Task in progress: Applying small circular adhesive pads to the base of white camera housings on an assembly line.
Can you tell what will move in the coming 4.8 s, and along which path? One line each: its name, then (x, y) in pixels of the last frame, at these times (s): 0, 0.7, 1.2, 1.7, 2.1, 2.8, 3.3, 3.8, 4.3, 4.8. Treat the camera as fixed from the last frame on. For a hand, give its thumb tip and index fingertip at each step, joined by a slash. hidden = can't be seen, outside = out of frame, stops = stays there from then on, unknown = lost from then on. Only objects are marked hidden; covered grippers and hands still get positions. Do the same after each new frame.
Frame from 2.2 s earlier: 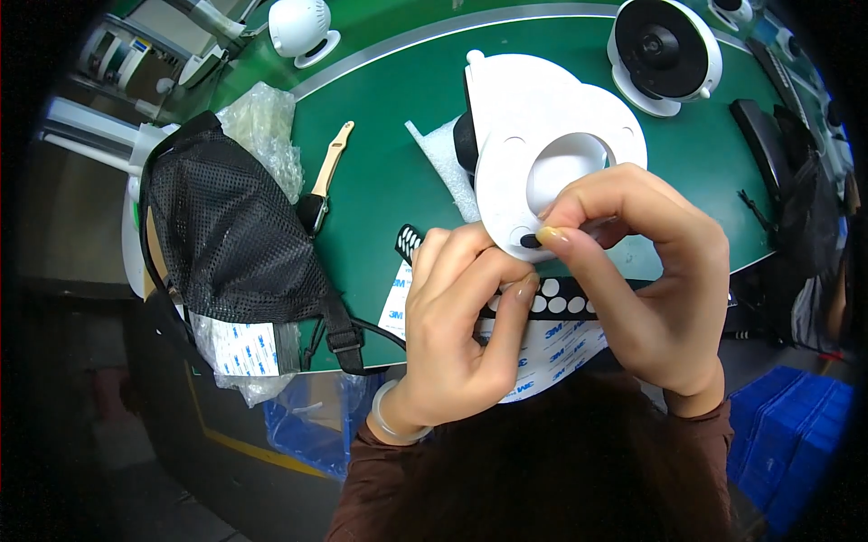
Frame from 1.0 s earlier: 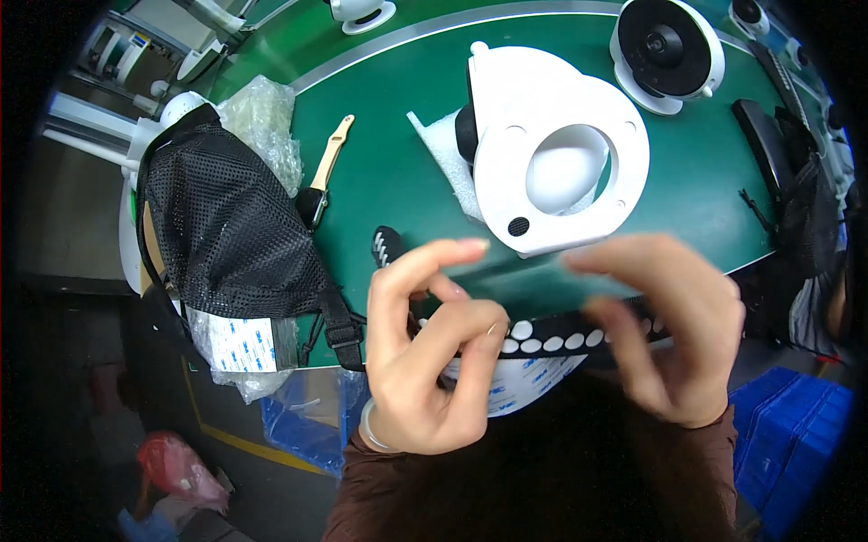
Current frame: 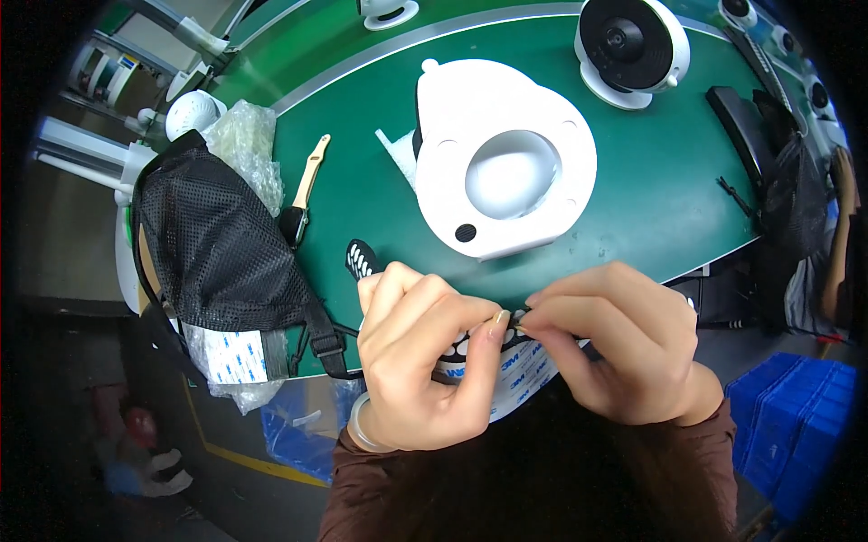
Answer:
black adhesive pad strip with 3M backing: (515, 344) (516, 341) (510, 321) (537, 310) (535, 309) (514, 353) (535, 344) (537, 339) (533, 290) (533, 289)
left hand: (484, 326)/(490, 322) (480, 320)/(485, 316) (481, 314)/(484, 303) (498, 291)/(500, 287) (501, 291)/(500, 287) (472, 343)/(476, 325) (506, 332)/(514, 325) (507, 322)/(513, 321) (486, 285)/(484, 279) (487, 284)/(486, 275)
right hand: (546, 326)/(546, 311) (540, 314)/(543, 300) (590, 278)/(587, 276) (590, 214)/(593, 207) (591, 215)/(595, 209) (591, 311)/(595, 275) (566, 332)/(570, 317) (567, 322)/(574, 304) (594, 140)/(591, 132) (588, 137)/(596, 133)

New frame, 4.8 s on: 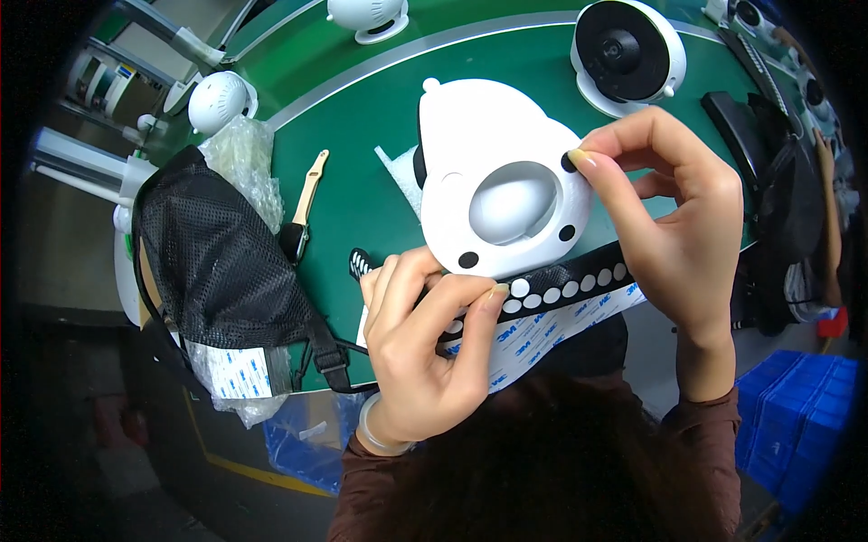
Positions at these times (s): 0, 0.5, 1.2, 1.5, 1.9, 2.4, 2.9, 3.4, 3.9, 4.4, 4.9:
white round camera housing: (500, 178) (500, 178) (500, 178) (500, 178) (500, 178) (500, 178) (500, 178) (500, 178) (474, 67) (314, 54) outside
black adhesive pad strip with 3M backing: (532, 304) (525, 334) (522, 346) (500, 345) (493, 334) (502, 296) (504, 297) (510, 299) (468, 295) (478, 342) (468, 345)
left hand: (487, 300)/(486, 292) (479, 343)/(483, 327) (482, 344)/(493, 327) (467, 333)/(470, 319) (459, 323)/(464, 315) (467, 291)/(463, 284) (469, 292)/(466, 282) (471, 294)/(467, 285) (420, 310)/(416, 301) (444, 346)/(439, 346) (442, 347)/(433, 346)
right hand: (584, 154)/(592, 149) (616, 246)/(608, 205) (568, 323)/(554, 316) (547, 324)/(528, 312) (530, 301)/(529, 293) (513, 172)/(513, 162) (503, 171)/(503, 162) (510, 178)/(515, 171) outside/(431, 23) (333, 54)/(330, 54) (408, 12)/outside

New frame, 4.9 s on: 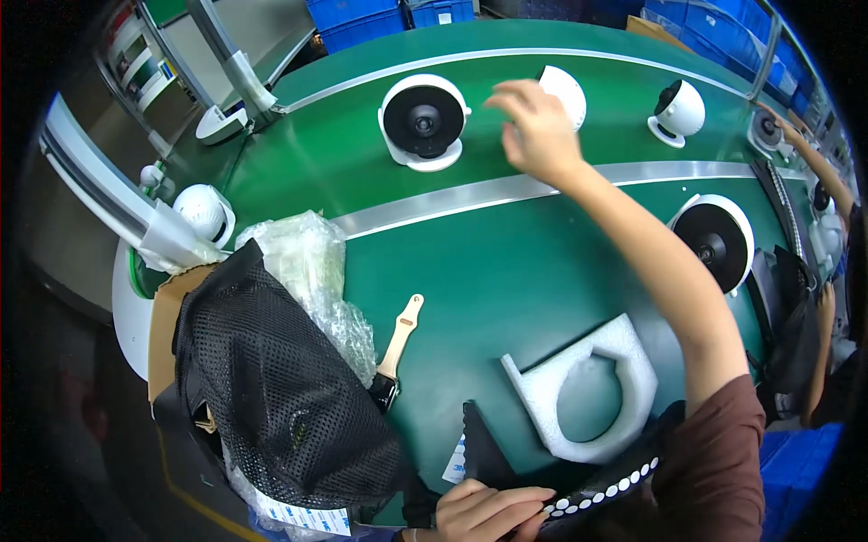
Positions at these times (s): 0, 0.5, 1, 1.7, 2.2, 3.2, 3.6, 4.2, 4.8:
white round camera housing: (563, 98) (574, 104) (620, 400) (608, 381) stops
black adhesive pad strip with 3M backing: (570, 504) (577, 508) (598, 490) (596, 509) (621, 500) (585, 507) (564, 513) (529, 458) (601, 460)
left hand: (545, 504)/(542, 506) (537, 515)/(548, 511) (556, 494)/(561, 489) (563, 506)/(566, 508) (602, 492)/(604, 490) (564, 484)/(565, 488) (544, 491)/(546, 488) (486, 473)/(481, 475) (582, 449)/(586, 446)
right hand: (514, 132)/(497, 102) (561, 133)/(587, 48) (618, 349)/(606, 300) (654, 490)/(662, 445) (640, 482)/(644, 476) (601, 482)/(611, 477) (587, 496)/(595, 488) (604, 512)/(614, 500) (660, 444)/(669, 443)

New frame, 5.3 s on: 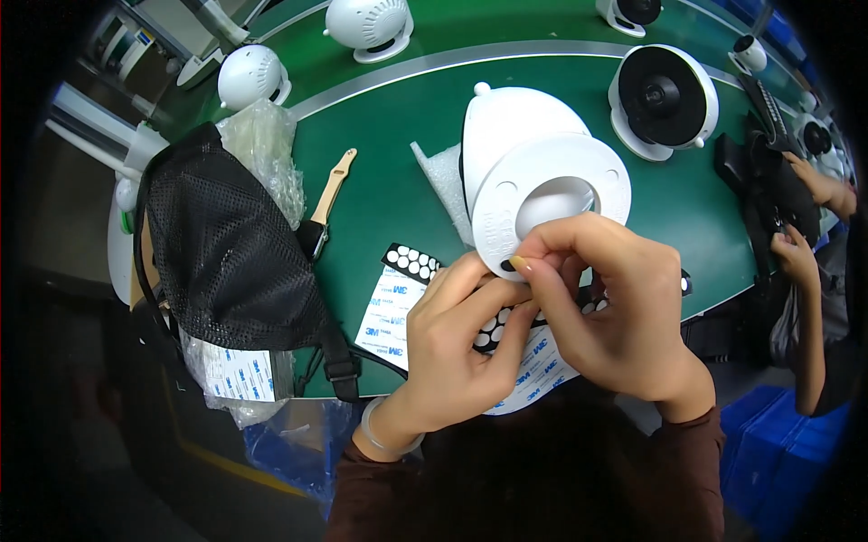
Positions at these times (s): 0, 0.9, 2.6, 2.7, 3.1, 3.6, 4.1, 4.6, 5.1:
white round camera housing: (369, 23) (369, 23) outside outside (702, 57) (711, 67) stops
white round camera housing: (663, 99) (663, 99) (663, 99) (663, 99) (663, 99) (663, 99) (690, 88) (683, 94) (683, 94)
black adhesive pad strip with 3M backing: (529, 339) (524, 349) (522, 343) (530, 342) (535, 334) (529, 341) (538, 342) (545, 354) (553, 352)
left hand: (523, 306)/(533, 289) (484, 339)/(492, 323) (457, 333)/(456, 325) (439, 324)/(439, 318) (437, 322)/(437, 322) (436, 306)/(418, 310) (452, 309)/(420, 325) (505, 343)/(522, 337) (515, 338)/(520, 337)
right hand: (537, 266)/(536, 253) (585, 319)/(590, 285) outside outside (670, 25)/(689, 8) (577, 51)/(578, 25) (624, 75)/(627, 63) (574, 348)/(577, 328) (591, 338)/(598, 325)

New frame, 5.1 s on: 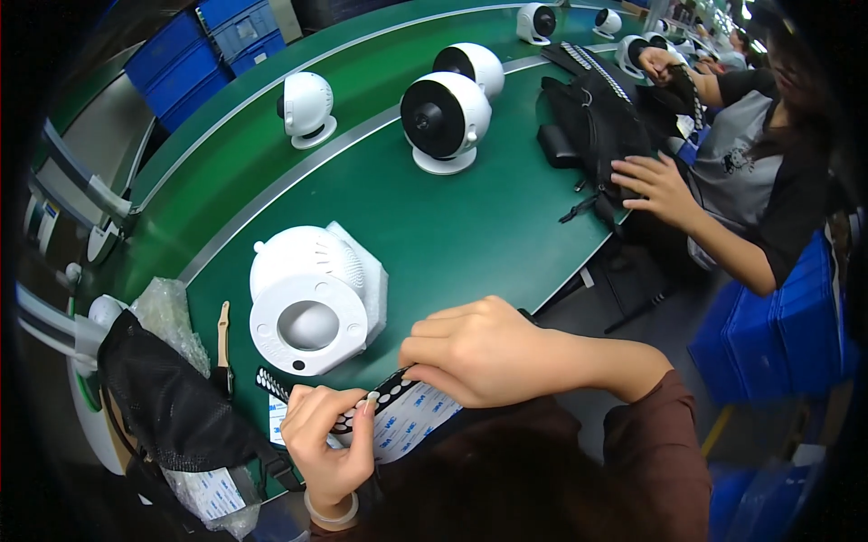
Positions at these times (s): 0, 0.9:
right hand: (417, 380)/(420, 367) (408, 382)/(399, 373)

